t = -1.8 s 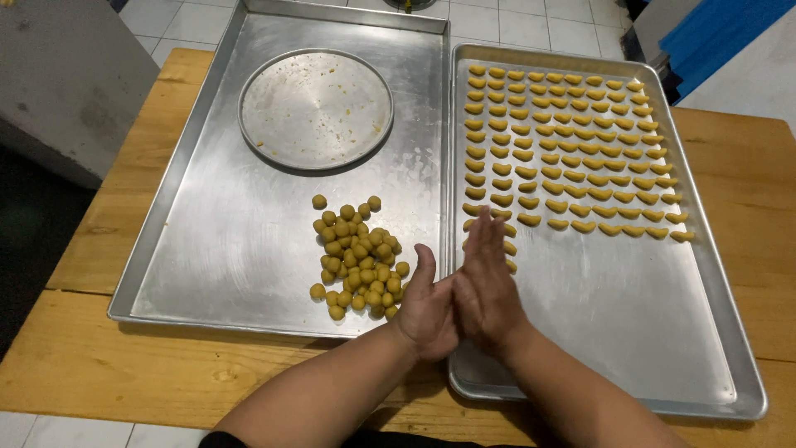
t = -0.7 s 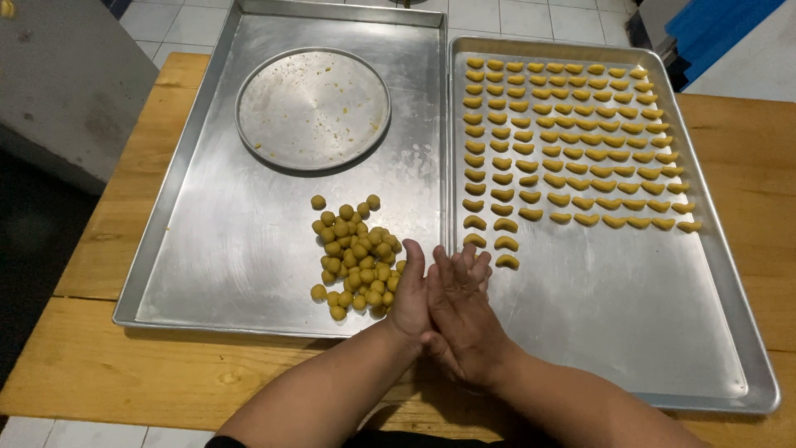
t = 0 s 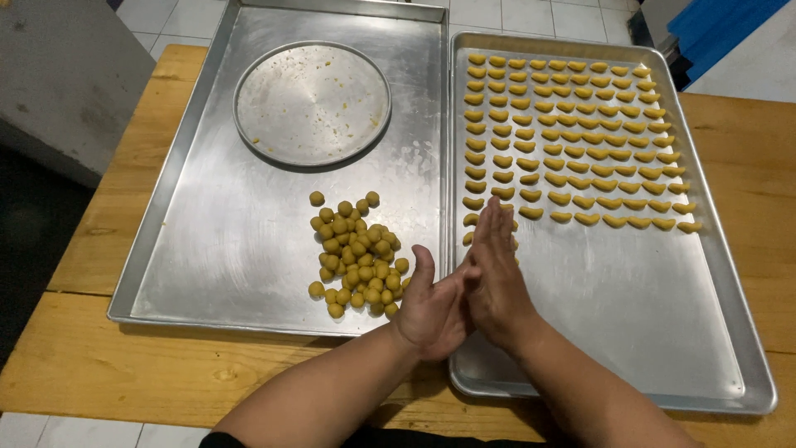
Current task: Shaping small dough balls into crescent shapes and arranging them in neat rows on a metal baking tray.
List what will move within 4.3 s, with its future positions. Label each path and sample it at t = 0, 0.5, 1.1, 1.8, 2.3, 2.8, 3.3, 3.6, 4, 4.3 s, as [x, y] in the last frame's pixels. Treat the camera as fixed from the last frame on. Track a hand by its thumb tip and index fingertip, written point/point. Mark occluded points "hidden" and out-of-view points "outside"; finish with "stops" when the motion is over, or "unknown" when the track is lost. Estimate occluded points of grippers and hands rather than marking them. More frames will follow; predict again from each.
yellow dough piece: hidden hidden hidden hidden hidden [447, 286] [455, 283] [465, 282] [519, 259] [507, 278]
left hand: [409, 246]/[495, 245] [412, 267]/[472, 237] [413, 260]/[475, 243] [409, 261]/[484, 232] [409, 254]/[486, 239] [383, 240]/[461, 236] [425, 244]/[450, 218] [443, 261]/[445, 227] [442, 256]/[447, 229] [446, 252]/[445, 231]
right hand: [467, 277]/[483, 211] [484, 305]/[495, 212] [440, 361]/[455, 256] [462, 318]/[481, 230] [437, 316]/[474, 233] [455, 301]/[461, 264] [457, 290]/[452, 277] [462, 285]/[457, 274] [523, 261]/[524, 250] [516, 277]/[515, 266]

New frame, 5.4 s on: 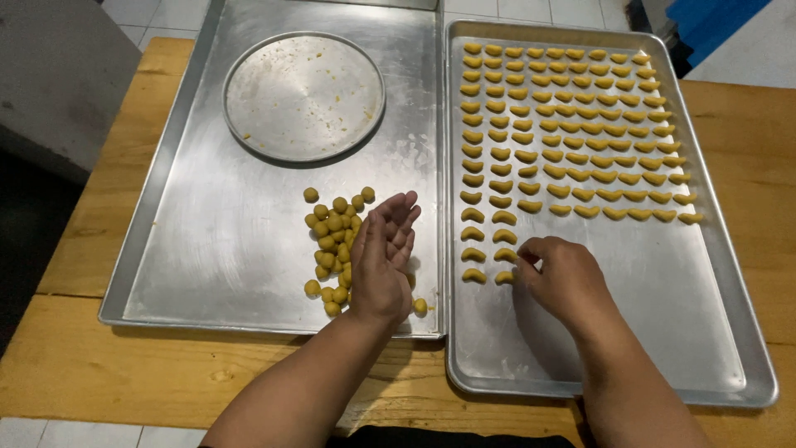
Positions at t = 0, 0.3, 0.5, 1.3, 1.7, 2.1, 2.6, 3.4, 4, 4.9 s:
yellow dough piece: [410, 280] [410, 280] [405, 284] [431, 282] [437, 289] [445, 299] [455, 311] hidden hidden hidden
left hand: [370, 216]/[397, 195] [338, 192]/[356, 176] [356, 194]/[369, 182] [402, 215]/[468, 223] [381, 234]/[452, 228] [396, 243]/[475, 250] [393, 246]/[479, 233] [401, 257]/[472, 239] [398, 258]/[479, 228] [403, 259]/[477, 230]
right hand: [520, 263]/[519, 253] [439, 291]/[440, 282] [410, 288]/[424, 282] [445, 280]/[436, 244] [425, 335]/[419, 257] [431, 347]/[439, 254] [449, 335]/[470, 234] [432, 381]/[452, 267] [455, 273]/[501, 208] [446, 329]/[479, 228]

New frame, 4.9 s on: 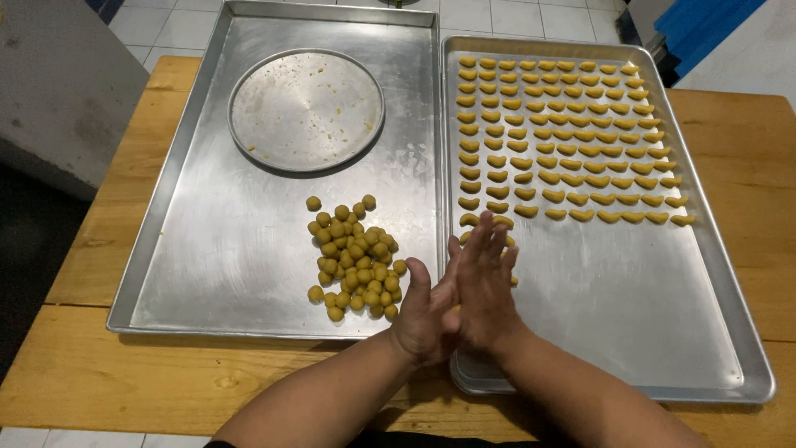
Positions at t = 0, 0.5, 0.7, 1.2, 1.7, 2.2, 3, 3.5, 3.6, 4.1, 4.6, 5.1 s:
yellow dough piece: hidden hidden hidden [476, 295] [457, 273] [468, 268] [540, 228] [535, 229] [532, 230] [533, 229] [528, 225] [528, 225]
left hand: [406, 260]/[477, 232] [405, 253]/[487, 231] [408, 264]/[473, 238] [392, 248]/[487, 247] [383, 243]/[463, 231] [443, 249]/[459, 232] [494, 293]/[486, 252] [505, 305]/[513, 280] [506, 306]/[513, 281] [505, 305]/[513, 280] [433, 235]/[440, 214] [404, 214]/[408, 202]
right hand: [448, 328]/[479, 230] [452, 321]/[485, 226] [462, 313]/[494, 220] [500, 288]/[517, 198] [450, 293]/[460, 268] [465, 273]/[463, 263] [541, 234]/[546, 225] [534, 232]/[537, 224] [533, 234]/[536, 225] [537, 240]/[540, 223] [516, 236]/[526, 219] [429, 321]/[430, 312]

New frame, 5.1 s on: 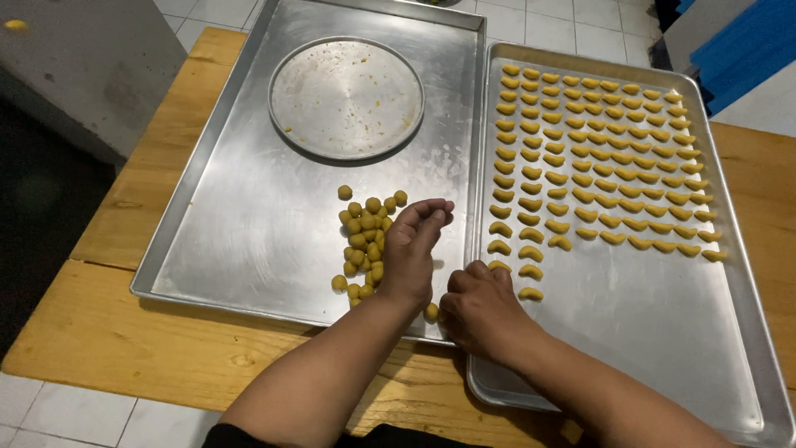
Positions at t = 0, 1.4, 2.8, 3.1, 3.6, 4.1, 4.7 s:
yellow dough piece: hidden hidden hidden hidden [479, 293] [488, 293] [502, 293]
left hand: [442, 214]/[446, 203] [433, 251]/[514, 230] [443, 255]/[509, 242] [438, 253]/[499, 245] [420, 239]/[505, 248] [445, 246]/[500, 239] [492, 284]/[482, 241]
right hand: [449, 325]/[450, 316] [490, 314]/[525, 223] [495, 283]/[542, 214] [446, 374]/[478, 265] [507, 276]/[524, 235] [492, 306]/[489, 288] [503, 297]/[499, 292]

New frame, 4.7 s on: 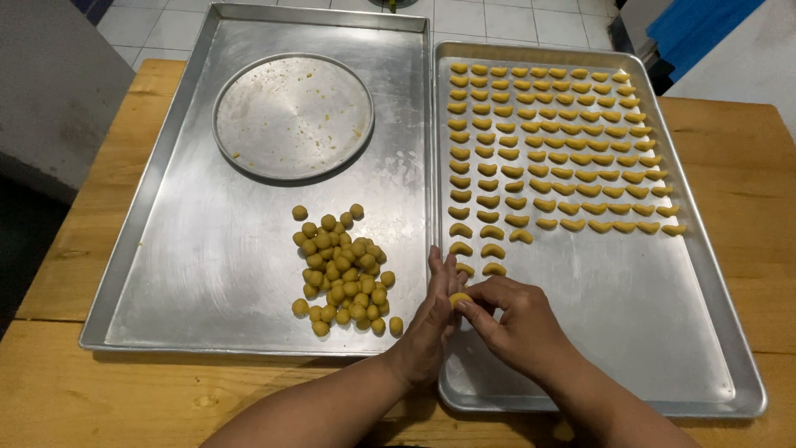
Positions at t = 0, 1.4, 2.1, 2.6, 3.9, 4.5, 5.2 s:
yellow dough piece: [460, 299] [520, 260] stops
left hand: [439, 295]/[437, 248] [491, 315]/[498, 294] [416, 248]/[425, 227] [365, 219]/[369, 206] [369, 258]/[455, 226] [383, 260]/[439, 234] [371, 271]/[440, 235]
right hand: [460, 304]/[458, 298] [520, 265]/[526, 254] [504, 268]/[512, 254] [417, 293]/[405, 276] [416, 305]/[446, 215] [404, 373]/[415, 261] [432, 311]/[469, 214]

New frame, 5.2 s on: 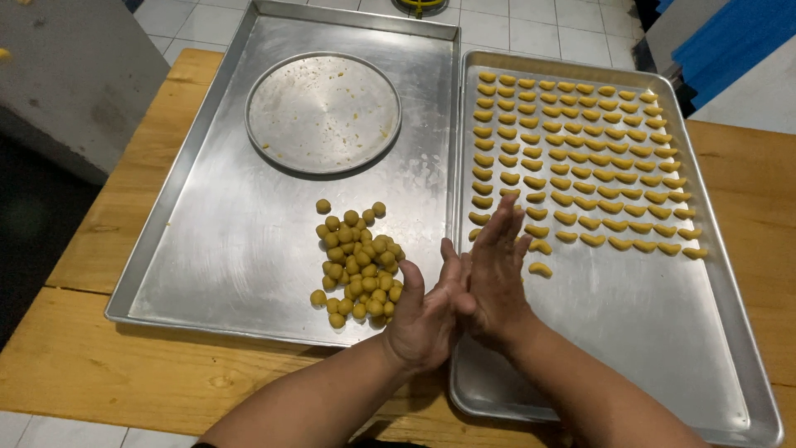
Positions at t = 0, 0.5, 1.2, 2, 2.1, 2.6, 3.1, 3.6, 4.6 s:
yellow dough piece: hidden hidden hidden [441, 279] [442, 279] [462, 280] [548, 279] [545, 284] [542, 289]
left hand: [394, 267]/[461, 238] [400, 267]/[464, 238] [404, 261]/[465, 245] [373, 242]/[447, 235] [378, 243]/[440, 236] [450, 274]/[441, 237] [504, 332]/[503, 277] [517, 349]/[520, 302] [517, 350]/[521, 304]
right hand: [451, 311]/[493, 218] [463, 306]/[505, 210] [418, 379]/[448, 266] [435, 298]/[439, 273] [438, 295]/[438, 275] [457, 283]/[453, 277] [545, 283]/[544, 271] [542, 290]/[549, 279] [563, 290]/[552, 285]

